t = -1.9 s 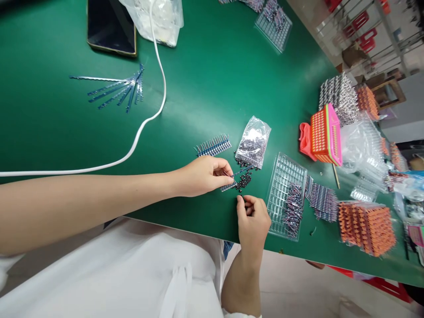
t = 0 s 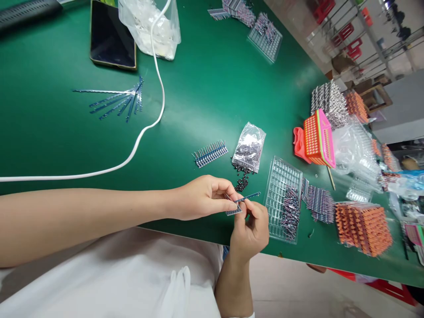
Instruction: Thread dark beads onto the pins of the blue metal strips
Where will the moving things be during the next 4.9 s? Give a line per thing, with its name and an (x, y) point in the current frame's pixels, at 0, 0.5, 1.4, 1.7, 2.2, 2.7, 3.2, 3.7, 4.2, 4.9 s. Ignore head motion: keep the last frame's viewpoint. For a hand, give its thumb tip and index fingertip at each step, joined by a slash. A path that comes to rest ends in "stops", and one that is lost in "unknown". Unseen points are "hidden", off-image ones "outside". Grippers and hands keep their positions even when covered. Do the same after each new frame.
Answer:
right hand: (242, 206)/(244, 202) (242, 208)/(244, 205) (240, 206)/(243, 204) (243, 208)/(243, 207) (244, 208)/(242, 208) (243, 208)/(242, 208) (243, 208)/(241, 208) (241, 208)/(240, 209) stops

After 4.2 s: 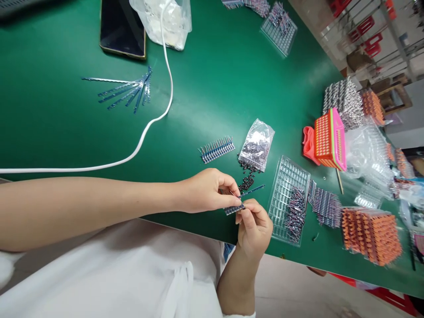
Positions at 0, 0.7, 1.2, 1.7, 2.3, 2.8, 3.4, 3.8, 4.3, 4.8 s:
blue metal strip with pins: (235, 208) (235, 209) (235, 209) (234, 210) (231, 213) (230, 213) (228, 216) (227, 216) (232, 205) (237, 206)
left hand: (242, 205)/(237, 204) (241, 205)/(236, 205) (241, 205)/(236, 204) (240, 205)/(235, 207) (239, 207)/(232, 211) (237, 208)/(230, 212) (236, 211)/(229, 216) (237, 211)/(228, 216) (239, 201)/(232, 204) (238, 204)/(235, 208)
right hand: (244, 209)/(243, 208) (245, 209)/(243, 208) (246, 208)/(243, 208) (245, 208)/(243, 209) (240, 211)/(239, 209) (238, 210)/(237, 210) (236, 214)/(235, 214) (235, 213)/(234, 213) (240, 206)/(238, 204) (243, 207)/(241, 205)

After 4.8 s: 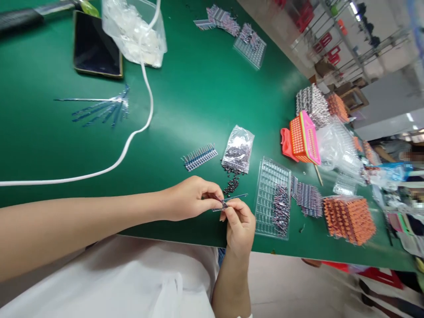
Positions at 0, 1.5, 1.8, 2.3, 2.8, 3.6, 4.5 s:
blue metal strip with pins: (222, 208) (218, 190) (217, 191) (217, 192) (216, 192) (216, 192) (222, 203)
left hand: (222, 205)/(219, 209) (222, 187)/(219, 189) (222, 188)/(218, 190) (222, 189)/(219, 190) (222, 189)/(219, 190) (221, 189)/(219, 191) (224, 201)/(224, 200)
right hand: (227, 208)/(226, 207) (237, 199)/(233, 195) (235, 201)/(230, 196) (234, 202)/(231, 201) (237, 207)/(234, 205) (235, 208)/(231, 201) (232, 205)/(229, 207)

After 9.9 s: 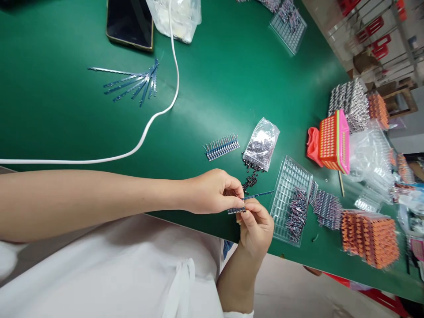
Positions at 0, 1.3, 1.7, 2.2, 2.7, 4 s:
blue metal strip with pins: (237, 209) (234, 212) (235, 209) (242, 204) (239, 207) (240, 186)
left hand: (245, 206)/(239, 208) (241, 207)/(234, 213) (243, 205)/(236, 208) (242, 202)/(241, 201) (246, 204)/(238, 207) (244, 183)/(238, 185)
right hand: (243, 210)/(243, 208) (239, 210)/(240, 209) (241, 208)/(240, 207) (248, 205)/(247, 205) (256, 215)/(252, 214) (255, 196)/(251, 186)

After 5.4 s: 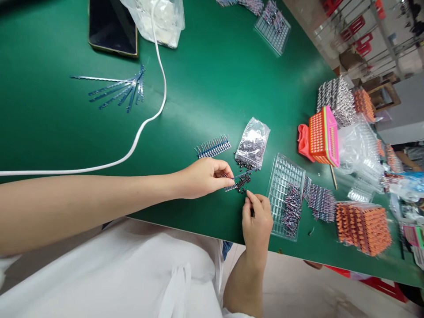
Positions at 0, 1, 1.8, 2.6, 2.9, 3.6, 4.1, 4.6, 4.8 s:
blue metal strip with pins: (231, 186) (231, 187) (237, 205) (238, 206) stops
left hand: (236, 183)/(231, 186) (236, 183)/(231, 185) (241, 205)/(237, 202) (241, 206)/(238, 203) (240, 208)/(238, 206) (240, 208)/(238, 206) (239, 211)/(239, 210) (238, 209)/(238, 209) (238, 208)/(237, 209)
right hand: (250, 201)/(246, 191) (248, 197)/(245, 193) (244, 201)/(243, 202) (243, 202)/(246, 203) (244, 203)/(246, 205) (245, 204)/(246, 206) (247, 206)/(248, 205) (244, 204)/(247, 203) (243, 204)/(246, 200)

